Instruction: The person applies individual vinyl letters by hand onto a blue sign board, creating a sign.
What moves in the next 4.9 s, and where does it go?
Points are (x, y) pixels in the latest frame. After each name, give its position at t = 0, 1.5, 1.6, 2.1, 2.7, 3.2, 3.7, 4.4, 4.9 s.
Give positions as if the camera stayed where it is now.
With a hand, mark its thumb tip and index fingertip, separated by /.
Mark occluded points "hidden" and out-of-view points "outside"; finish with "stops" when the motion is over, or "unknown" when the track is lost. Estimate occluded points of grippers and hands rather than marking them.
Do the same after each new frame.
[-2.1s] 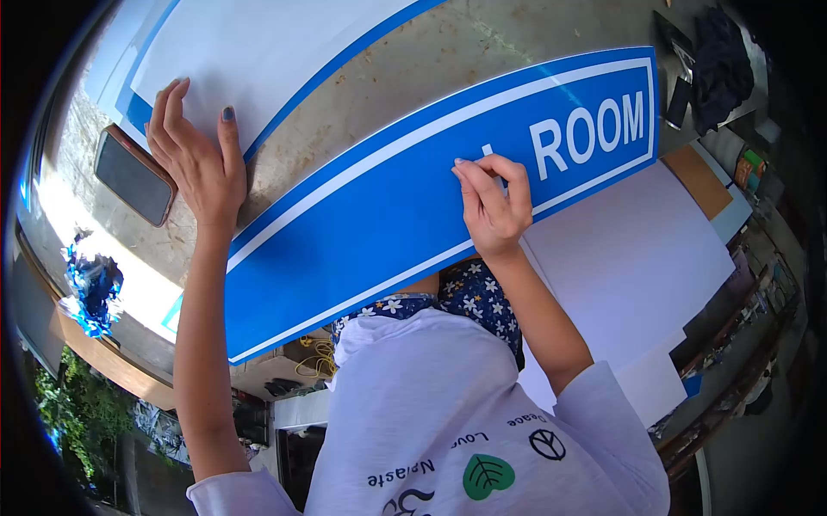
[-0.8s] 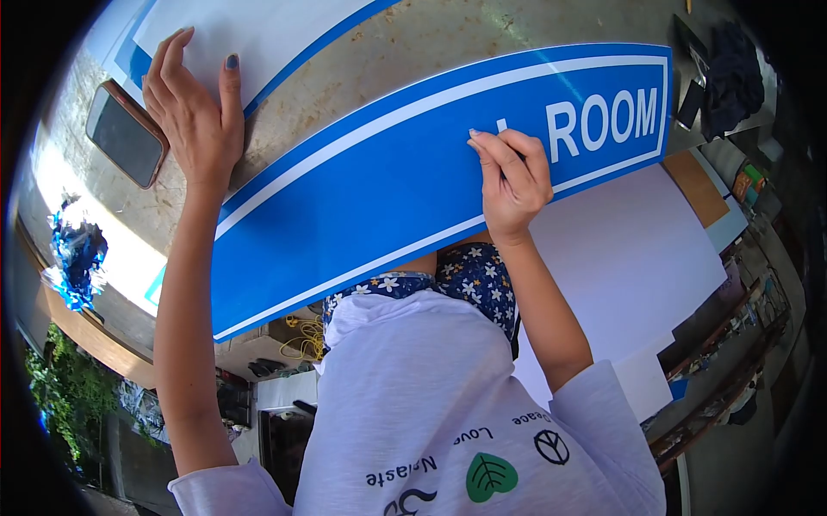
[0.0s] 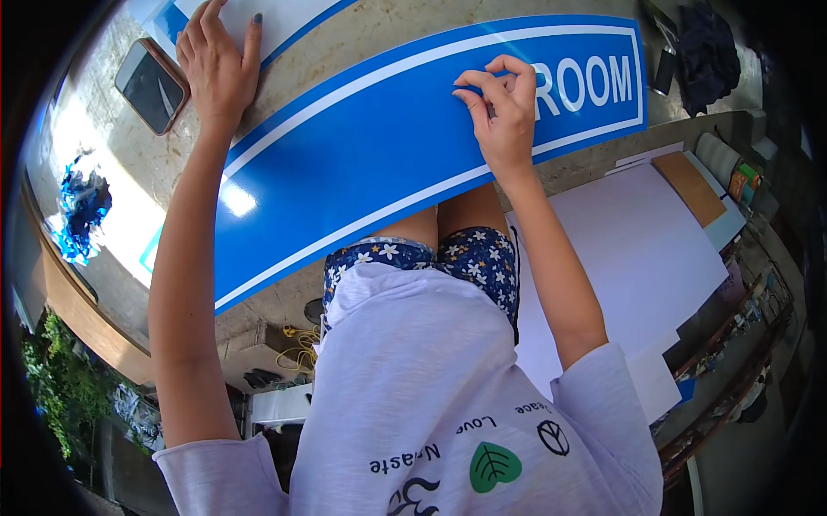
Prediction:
blue vinyl letter A cutout: hidden (464, 101) (465, 104) (468, 120) (467, 110) (516, 218) (412, 275) (69, 224) hidden
left hand: (252, 21)/outside (250, 18)/outside (250, 18)/outside (257, 15)/outside (256, 15)/outside (450, 143)/(454, 119) (394, 259)/(387, 255) (75, 222)/(66, 227) (73, 216)/(47, 232)
right hand: (457, 90)/(461, 80) (464, 101)/(465, 100) (467, 104)/(468, 102) (474, 113)/(466, 111) (507, 97)/(484, 89) (563, 243)/(531, 217) (508, 318)/(485, 274) (569, 294)/(567, 269) (555, 282)/(551, 258)

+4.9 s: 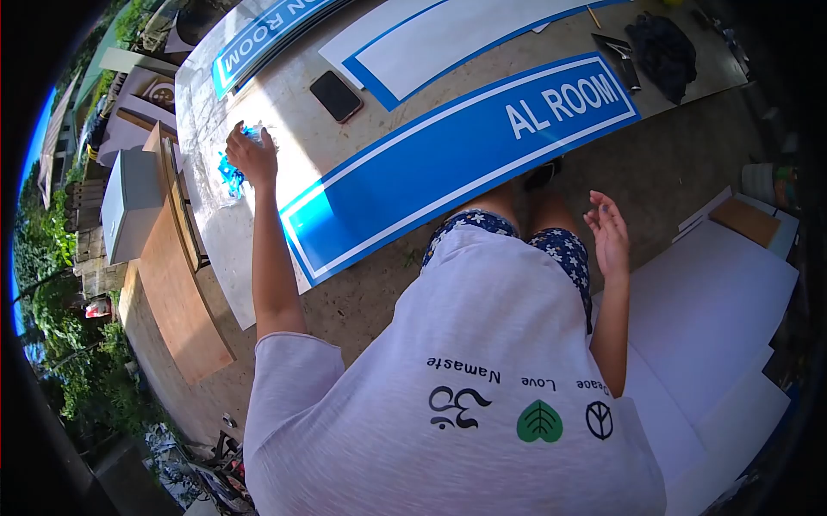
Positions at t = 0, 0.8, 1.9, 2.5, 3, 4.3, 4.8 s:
left hand: (264, 130)/(243, 122) (417, 68)/(400, 50) (420, 70)/(401, 52) (416, 70)/(398, 52) (415, 70)/(397, 53) (456, 90)/(453, 83) (490, 116)/(487, 112)
right hand: (603, 206)/(594, 193) (505, 124)/(506, 118) (491, 125)/(491, 112) (491, 120)/(490, 108) (492, 121)/(492, 110) (562, 123)/(556, 124) (569, 170)/(563, 171)

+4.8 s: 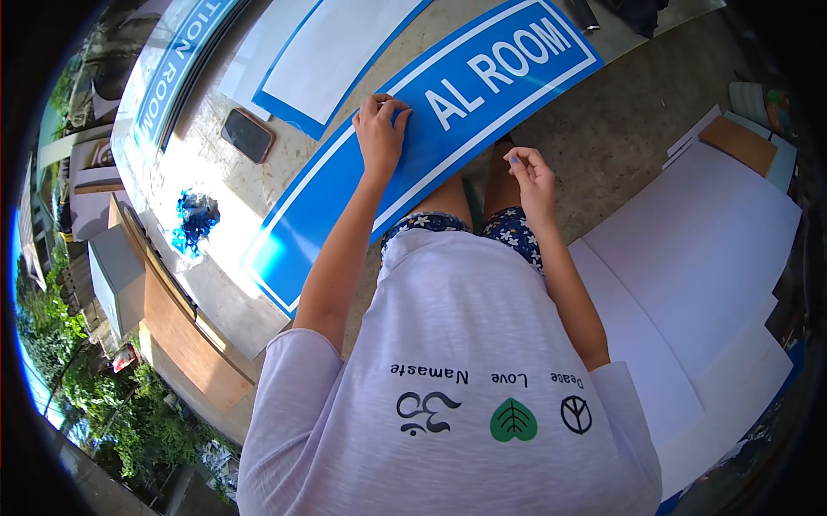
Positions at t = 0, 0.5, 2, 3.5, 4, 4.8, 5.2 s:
blue vinyl letter C cutout: hidden hidden hidden (438, 139) (413, 104) (183, 237) hidden
left hand: (407, 110)/(403, 106) (407, 105)/(405, 104) (411, 109)/(408, 104) (431, 123)/(426, 124) (394, 89)/(392, 89) (176, 239)/(176, 241) (173, 247)/(160, 257)
right hand: (512, 157)/(506, 158) (507, 162)/(502, 163) (514, 169)/(509, 166) (448, 158)/(448, 133) stops

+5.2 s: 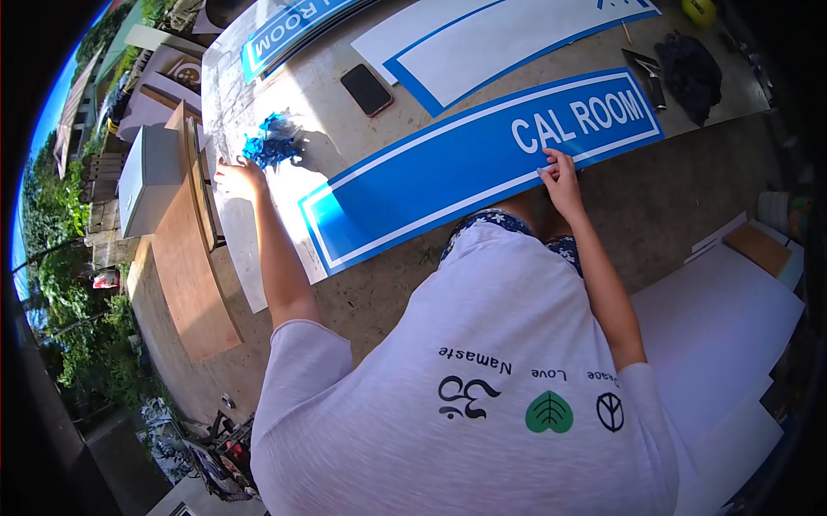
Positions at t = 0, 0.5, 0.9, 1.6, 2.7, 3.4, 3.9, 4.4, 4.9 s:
left hand: (243, 154)/(224, 157) (436, 86)/(424, 66) (445, 69)/(427, 51) stops
right hand: (540, 171)/(545, 150) (532, 173)/(534, 158) (570, 119)/(567, 110) (508, 135)/(505, 126) (511, 136)/(505, 125) (510, 134)/(504, 125) (506, 130)/(506, 124) (505, 132)/(506, 126) (501, 125)/(506, 124)

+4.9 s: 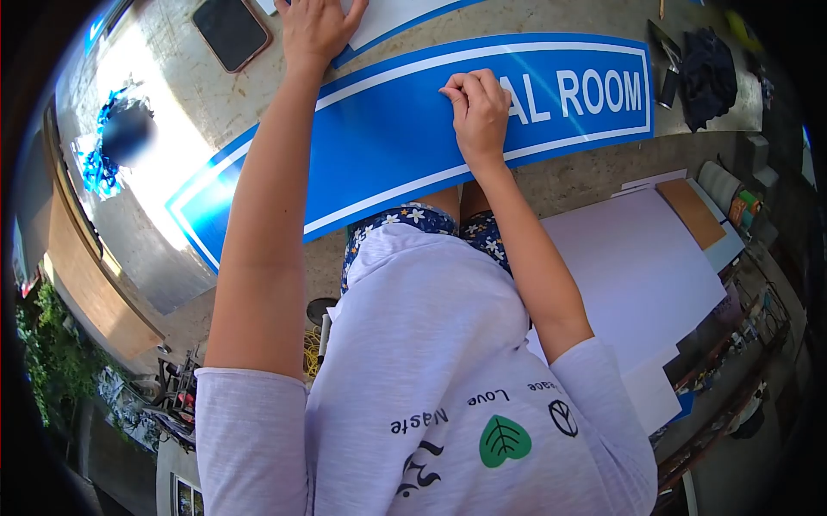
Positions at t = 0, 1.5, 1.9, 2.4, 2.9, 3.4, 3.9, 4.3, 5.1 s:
blue vinyl letter I strip: hidden (415, 185) (91, 168) hidden hidden hidden hidden hidden hidden
left hand: outside (410, 174)/(402, 165) (97, 153)/(92, 154) (96, 158)/(77, 171) (308, 38)/(290, 11) (357, 5)/outside (352, 10)/outside stops
right hand: (443, 87)/(452, 87) (464, 179)/(455, 157) (530, 219)/(527, 189) (535, 213)/(533, 192) (474, 191)/(474, 178) (430, 101)/(434, 93) (426, 108)/(425, 97) stops

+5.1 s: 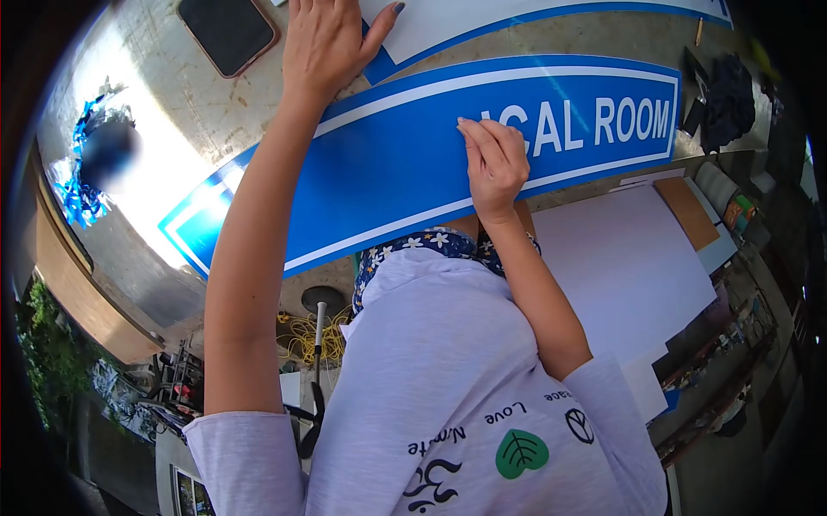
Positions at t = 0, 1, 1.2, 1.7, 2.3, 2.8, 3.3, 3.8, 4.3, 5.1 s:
right hand: (460, 130)/(464, 121) (466, 124)/(466, 116) (463, 127)/(465, 115) (501, 119)/(497, 114) (521, 117)/(518, 111) (512, 122)/(517, 115) stops

